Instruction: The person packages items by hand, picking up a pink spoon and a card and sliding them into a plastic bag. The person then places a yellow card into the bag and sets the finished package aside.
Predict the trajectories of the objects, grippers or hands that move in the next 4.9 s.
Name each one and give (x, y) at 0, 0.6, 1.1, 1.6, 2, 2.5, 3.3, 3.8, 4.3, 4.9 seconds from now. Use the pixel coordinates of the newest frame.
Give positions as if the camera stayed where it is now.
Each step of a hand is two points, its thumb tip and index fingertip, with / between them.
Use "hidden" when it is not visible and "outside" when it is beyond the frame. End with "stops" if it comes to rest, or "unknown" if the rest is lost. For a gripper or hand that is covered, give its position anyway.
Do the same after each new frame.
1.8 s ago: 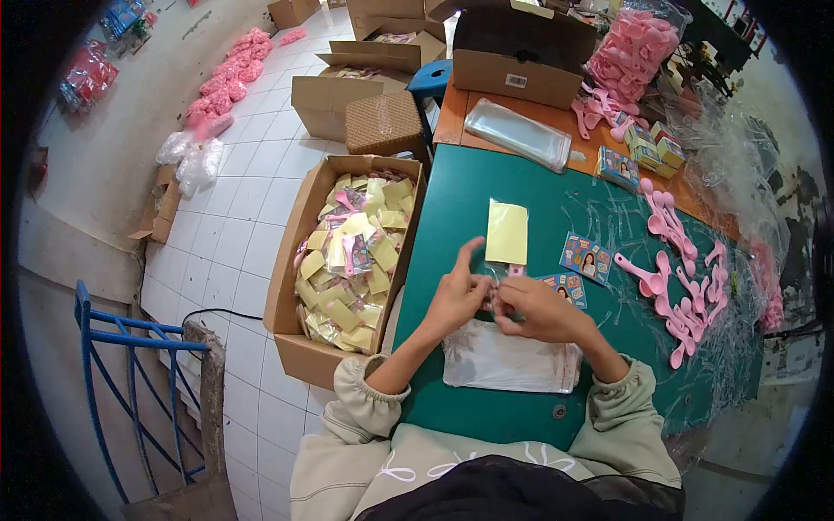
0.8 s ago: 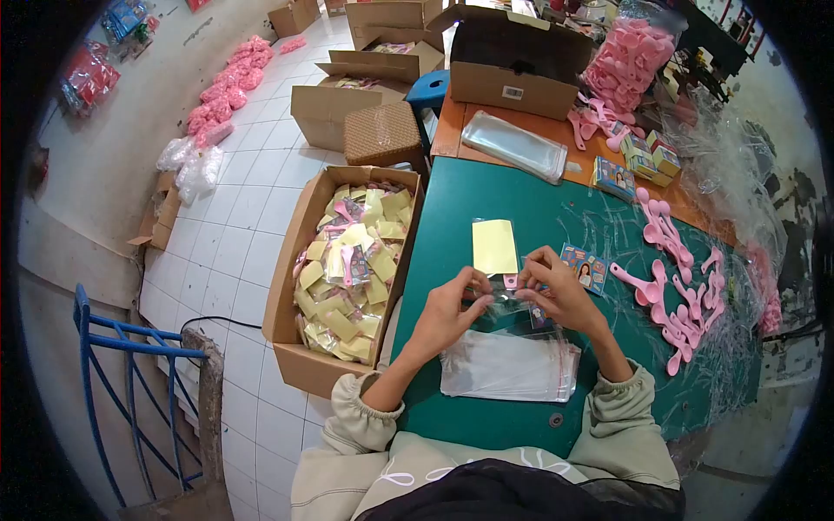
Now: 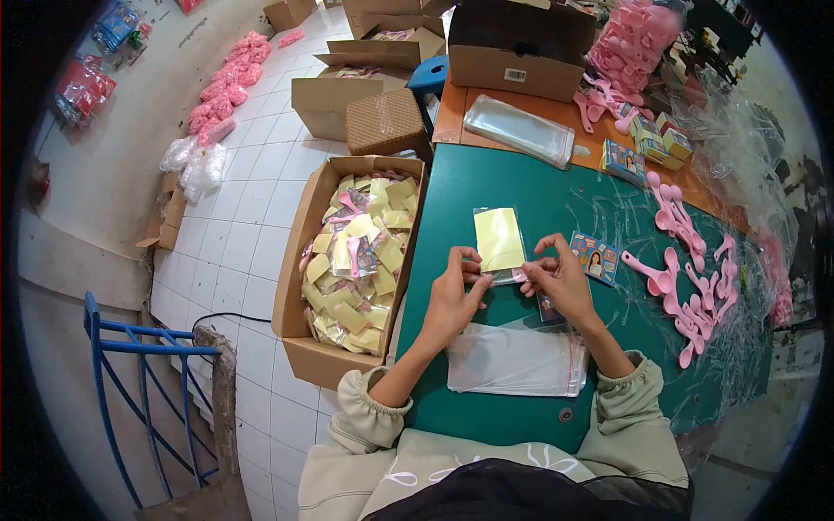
clear packet with yellow card and pink spoon: (499, 244) (498, 243) (399, 224) (367, 230) stops
pink plastic spoon: (649, 271) (649, 271) (649, 271) (639, 268) (644, 247) (586, 269) (590, 285) (560, 290) (557, 271) (541, 288)
clear plastic bag: hidden hidden hidden hidden (524, 346) (519, 343) (496, 317) (505, 304) (513, 299) (530, 293)
left hand: (490, 275)/(478, 260) (489, 276)/(484, 262) (382, 257)/(373, 223) (503, 315)/(498, 299) (522, 323)/(528, 306) (526, 322)/(529, 298) (514, 300)/(509, 290) (513, 291)/(506, 280) (521, 288)/(522, 273) (529, 285)/(541, 279)
right hand: (527, 263)/(534, 254) (522, 268)/(521, 247) (670, 249)/(654, 250) (642, 264)/(648, 255) (647, 240)/(641, 224) (599, 269)/(598, 255) (600, 256)/(605, 245) (577, 263)/(584, 253) (593, 243)/(602, 238) (566, 283)/(576, 264)

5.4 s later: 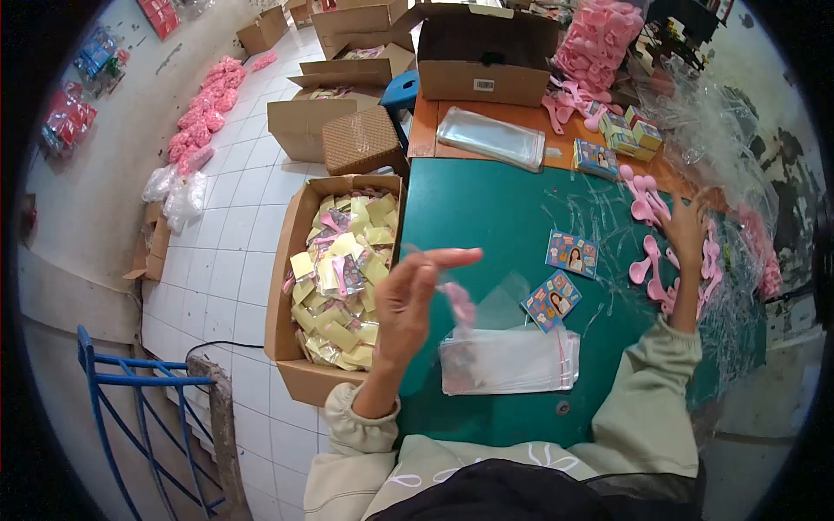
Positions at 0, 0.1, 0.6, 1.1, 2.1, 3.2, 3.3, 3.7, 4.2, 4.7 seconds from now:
blue picture card with yellow back: (572, 254) (572, 254) (570, 254) (641, 216) (564, 296) (514, 257) (514, 244) (485, 230) stops
pink plastic spoon: (457, 302) (434, 314) (446, 311) (458, 294) (510, 315) (519, 276) (516, 255) hidden hidden hidden
clear plastic bag: (450, 293) (432, 304) (437, 300) (472, 272) (516, 297) (520, 265) (518, 248) (487, 252) stops
left hand: (434, 267)/(463, 260) (414, 270)/(439, 262) (417, 283)/(438, 276) (447, 263)/(466, 260) (528, 287)/(530, 269) (474, 276)/(476, 240) (466, 259)/(454, 227) (474, 283)/(462, 254) (475, 284)/(469, 262) (478, 288)/(469, 257)
right hand: (649, 202)/(652, 188) (647, 218)/(653, 202) (587, 268)/(595, 241) (643, 201)/(645, 187) (546, 293)/(547, 273) (544, 256)/(559, 255) (543, 247)/(554, 240) (508, 297)/(502, 277) (493, 306)/(494, 291) (486, 312)/(491, 303)

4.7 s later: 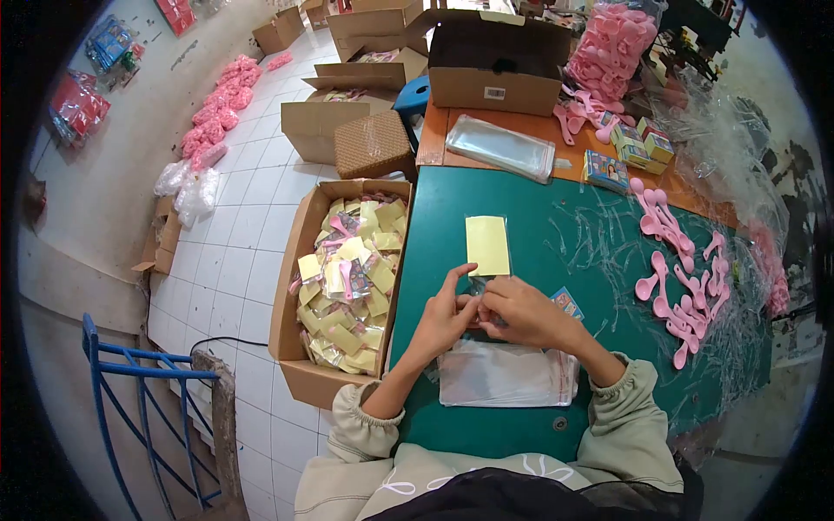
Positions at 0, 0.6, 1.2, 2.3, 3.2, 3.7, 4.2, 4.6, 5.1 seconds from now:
blue picture card with yellow back: (487, 245) (486, 247) (484, 246) (485, 250) (492, 247) (489, 252) (485, 250) (474, 253) (357, 270)
clear plastic bag: (489, 262) (488, 264) (486, 265) (487, 272) (496, 265) (490, 258) (487, 258) (475, 260) (359, 272)
left hand: (480, 300)/(472, 269) (476, 300)/(475, 274) (468, 306)/(471, 280) (472, 303)/(482, 294) (479, 299)/(478, 285) (481, 299)/(474, 296) (482, 297)/(475, 286) (462, 297)/(454, 265) (442, 292)/(436, 278)
right hand: (486, 325)/(492, 317) (496, 323)/(499, 308) (490, 328)/(491, 315) (646, 231)/(644, 223) (519, 292)/(523, 285) (519, 279)/(524, 279) (516, 281)/(517, 269) (543, 274)/(536, 253) (655, 291)/(650, 278)

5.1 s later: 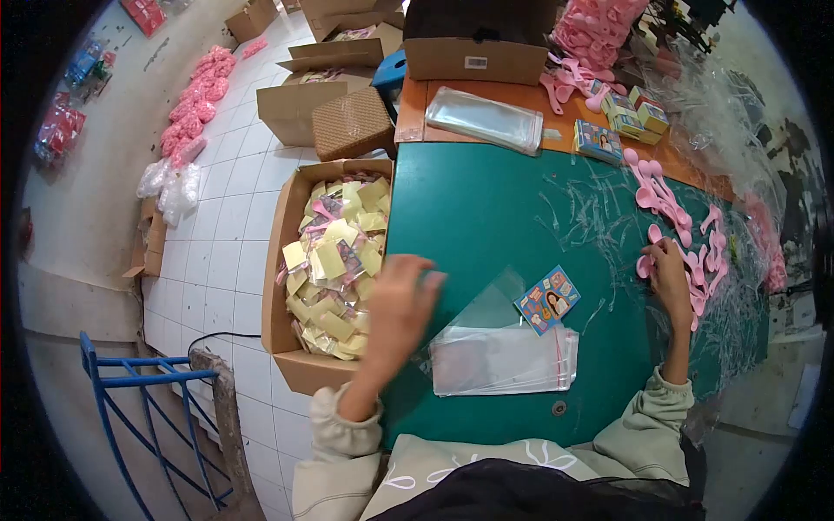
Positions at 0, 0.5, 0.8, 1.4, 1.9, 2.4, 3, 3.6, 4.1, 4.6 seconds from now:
blue picture card with yellow back: (547, 300) (547, 300) (547, 300) (547, 300) (547, 300) (547, 300) (544, 298) (545, 303) (547, 289) (546, 279)
pink plastic spoon: (648, 263) (590, 228) (552, 249) (580, 211) (522, 267) (498, 288) (437, 317) (442, 321) (450, 324) (450, 323)
clear plastic bag: (485, 310) (491, 300) (486, 296) (490, 298) (489, 297) (493, 292) (471, 289) (474, 293) (481, 309) (481, 303)
left hand: (428, 279)/(421, 265) (491, 290)/(481, 279) (484, 285)/(470, 259) (487, 287)/(474, 255) (488, 290)/(481, 258) (488, 277)/(501, 284) (466, 267)/(478, 280) (476, 270)/(484, 284) (486, 282)/(491, 289) (486, 281)/(493, 289)
right hand: (653, 268)/(647, 254) (606, 231)/(599, 228) (571, 257)/(562, 243) (603, 201)/(605, 192) (544, 238)/(532, 220) (543, 259)/(530, 233) (561, 308)/(545, 274) (557, 302)/(550, 279) (552, 308)/(547, 267) (551, 296)/(544, 254)

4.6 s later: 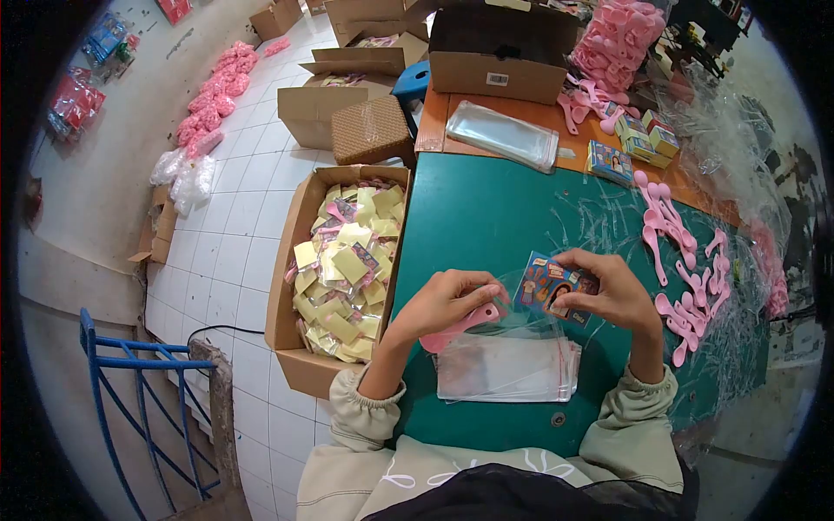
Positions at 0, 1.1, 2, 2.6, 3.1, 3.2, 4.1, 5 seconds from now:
blue picture card with yellow back: (555, 288) (541, 301) (519, 296) (522, 269) (508, 220) (509, 219) (505, 227) (496, 239)
pink plastic spoon: (460, 327) (468, 329) (513, 318) (526, 289) (518, 257) (518, 257) (519, 263) hidden
clear plastic bag: (491, 310) (500, 317) (516, 303) (524, 276) (506, 241) (507, 241) (505, 246) (495, 258)
left hand: (497, 288)/(502, 298) (506, 297)/(502, 302) (493, 310)/(492, 272) (487, 282)/(474, 236) (476, 284)/(469, 254) (481, 285)/(474, 254) (484, 286)/(483, 256) (478, 288)/(482, 269)
right hand: (558, 306)/(554, 266) (557, 302)/(553, 276) (538, 294)/(556, 287) (557, 271)/(557, 265) (507, 300)/(508, 278) (506, 296)/(507, 280) (500, 313)/(504, 303) (499, 318)/(498, 303)

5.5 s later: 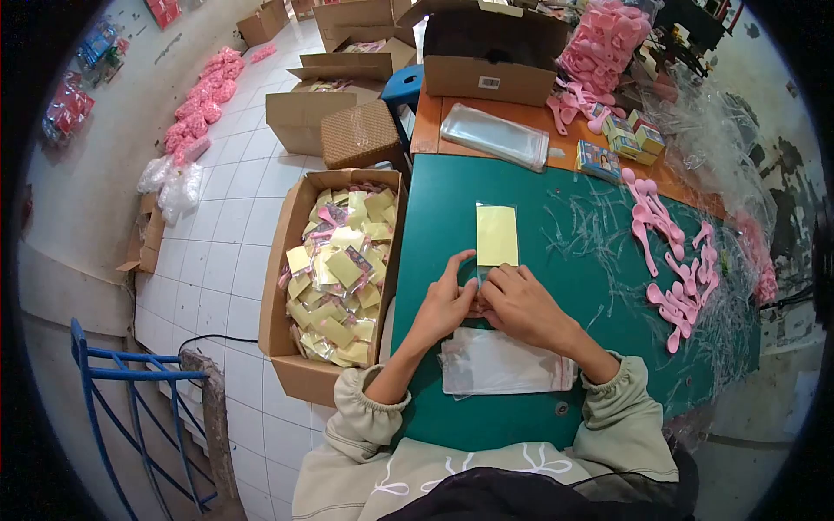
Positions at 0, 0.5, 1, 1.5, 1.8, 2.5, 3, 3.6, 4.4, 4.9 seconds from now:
blue picture card with yellow back: (496, 236) (496, 238) (496, 238) (495, 233) (497, 234) (495, 242) (493, 242) (320, 240) hidden hidden
clear plastic bag: (496, 251) (495, 257) (495, 258) (495, 252) (500, 254) (496, 248) (493, 248) (322, 245) hidden hidden
pink plastic spoon: (644, 245) (644, 245) (644, 245) (644, 245) (644, 245) (644, 245) (644, 245) (644, 239) (562, 293) (575, 255)
clear plastic bag: hidden hidden hidden hidden hidden (507, 339) (507, 339) (507, 339) (515, 328) (529, 308)
left hand: (475, 282)/(471, 257) (480, 289)/(476, 258) (484, 293)/(491, 286) (484, 281)/(491, 277) (481, 288)/(476, 263) (485, 284)/(477, 276) (483, 284)/(479, 267) (314, 269)/(296, 250) (523, 307)/(517, 297) (518, 289)/(510, 277)
right hand: (489, 311)/(489, 298) (526, 318)/(529, 309) (562, 283)/(561, 250) (516, 281)/(520, 267) (523, 277)/(526, 269) (519, 272)/(523, 270) (517, 272)/(521, 255) (649, 257)/(655, 249) (576, 269)/(583, 254) (601, 233)/(606, 224)

